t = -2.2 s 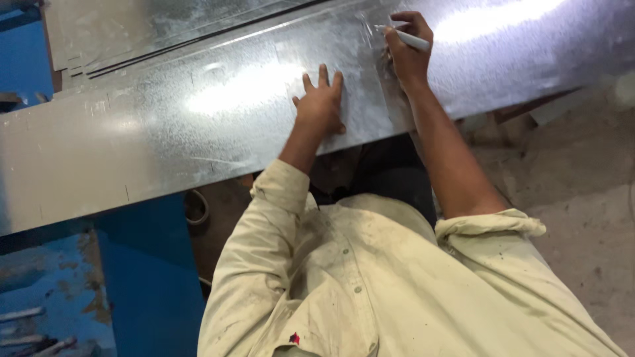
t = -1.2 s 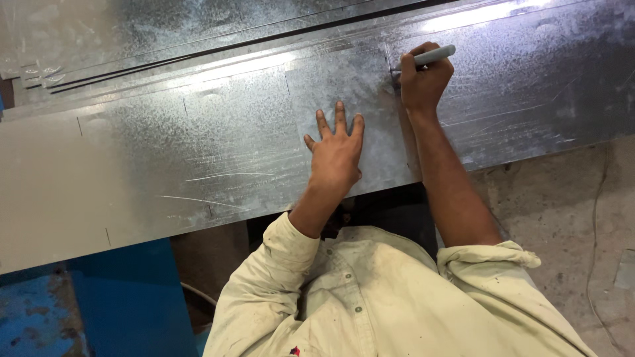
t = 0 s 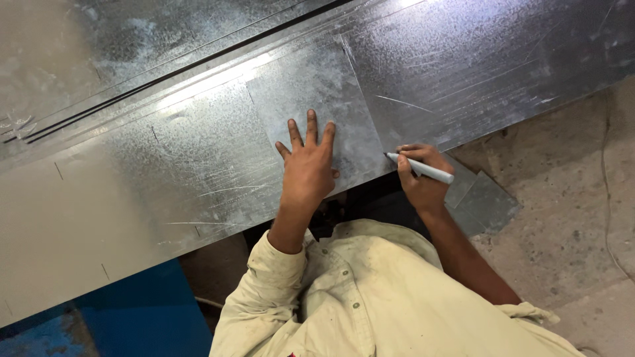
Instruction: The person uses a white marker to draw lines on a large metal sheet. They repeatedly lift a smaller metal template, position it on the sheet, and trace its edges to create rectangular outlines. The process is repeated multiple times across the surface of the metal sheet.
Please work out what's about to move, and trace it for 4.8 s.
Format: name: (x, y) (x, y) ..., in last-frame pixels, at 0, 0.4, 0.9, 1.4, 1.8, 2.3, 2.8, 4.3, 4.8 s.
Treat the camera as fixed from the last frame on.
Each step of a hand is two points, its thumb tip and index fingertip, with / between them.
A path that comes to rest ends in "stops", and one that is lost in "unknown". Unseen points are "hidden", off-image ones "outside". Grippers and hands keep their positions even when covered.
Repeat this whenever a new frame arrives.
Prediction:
white marker: (422, 169) (422, 177) (445, 152) (464, 131) (465, 132) (372, 184) (366, 184) (345, 199) (348, 198)
small rectangular metal template: (316, 119) (313, 118) (288, 125) (288, 125) (288, 125) (288, 125) (288, 125) (290, 144) (282, 144)
long galvanized metal sheet: (253, 147) (253, 147) (218, 164) (196, 161) (231, 150) (256, 147) (242, 155) (205, 173) (205, 173)
left hand: (334, 174)/(330, 123) (332, 173)/(327, 122) (274, 228)/(266, 231) (213, 229)/(230, 231) (216, 230)/(231, 234) (114, 294)/(130, 288) (152, 206)/(103, 214) (245, 234)/(217, 206) (258, 243)/(226, 202)
right hand: (401, 154)/(405, 154) (403, 161)/(404, 162) (417, 103)/(422, 99) (464, 113)/(472, 104) (450, 128)/(466, 115) (359, 179)/(368, 176) (349, 193)/(359, 167) (329, 223)/(321, 191) (336, 208)/(322, 190)

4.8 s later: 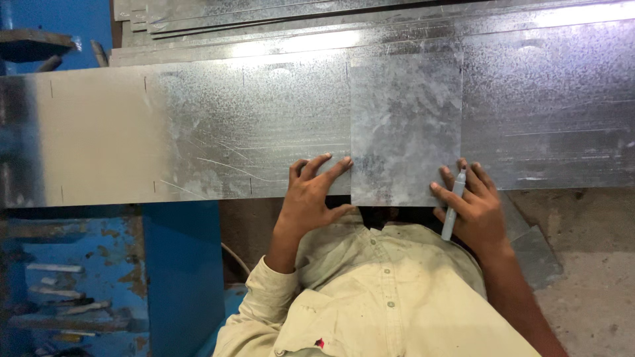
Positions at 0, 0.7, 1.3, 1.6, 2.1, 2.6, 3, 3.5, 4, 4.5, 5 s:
white marker: (454, 203) (457, 199) (461, 197) (468, 203) (467, 203) (467, 204) (465, 202) (481, 206) stops
left hand: (354, 209)/(347, 160) (358, 206)/(340, 148) (360, 205)/(342, 148) (360, 207)/(344, 153) (361, 204)/(344, 151) (358, 203)/(346, 156) (358, 203)/(347, 153) (356, 202)/(343, 153) (356, 202)/(341, 157) stops
right hand: (434, 208)/(433, 186) (439, 204)/(436, 180) (434, 206)/(440, 180) (437, 202)/(450, 184) (435, 201)/(450, 185) (436, 202)/(450, 186) (432, 201)/(449, 184) (455, 203)/(461, 187) (456, 202)/(458, 195) (455, 201)/(457, 195) (454, 200)/(455, 190)

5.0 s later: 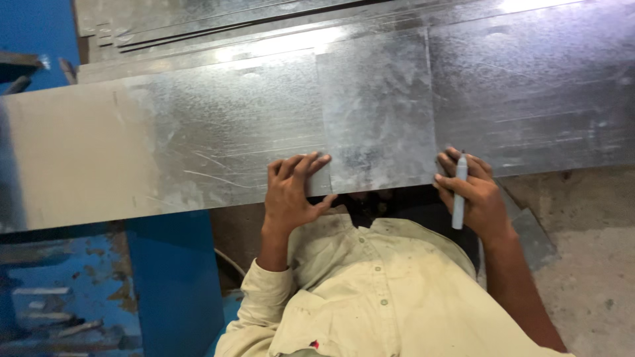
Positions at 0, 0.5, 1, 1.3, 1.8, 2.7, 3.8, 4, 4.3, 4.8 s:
white marker: (460, 190) (533, 109) (491, 38) (488, 43) (492, 45) (498, 156) hidden hidden (551, 125) (478, 155)
small rectangular metal template: (377, 111) (395, 101) (398, 98) (402, 100) (406, 92) (420, 78) (325, 97) stops
long galvanized metal sheet: (298, 125) (298, 125) (298, 125) (298, 125) (298, 125) (298, 125) (267, 102) (277, 98) (270, 100) (366, 96)
left hand: (336, 193)/(314, 155) (384, 155)/(368, 102) (409, 132)/(421, 69) (402, 119)/(422, 70) (403, 113)/(421, 64) (413, 121)/(422, 66) (286, 173)/(293, 178) (285, 161)/(293, 169) (271, 167)/(277, 174) (200, 175)/(197, 174)
right hand: (436, 185)/(435, 175) (522, 84)/(506, 81) (472, 28)/(478, 43) (469, 27)/(479, 44) (477, 32)/(484, 47) (485, 137)/(488, 144) unknown

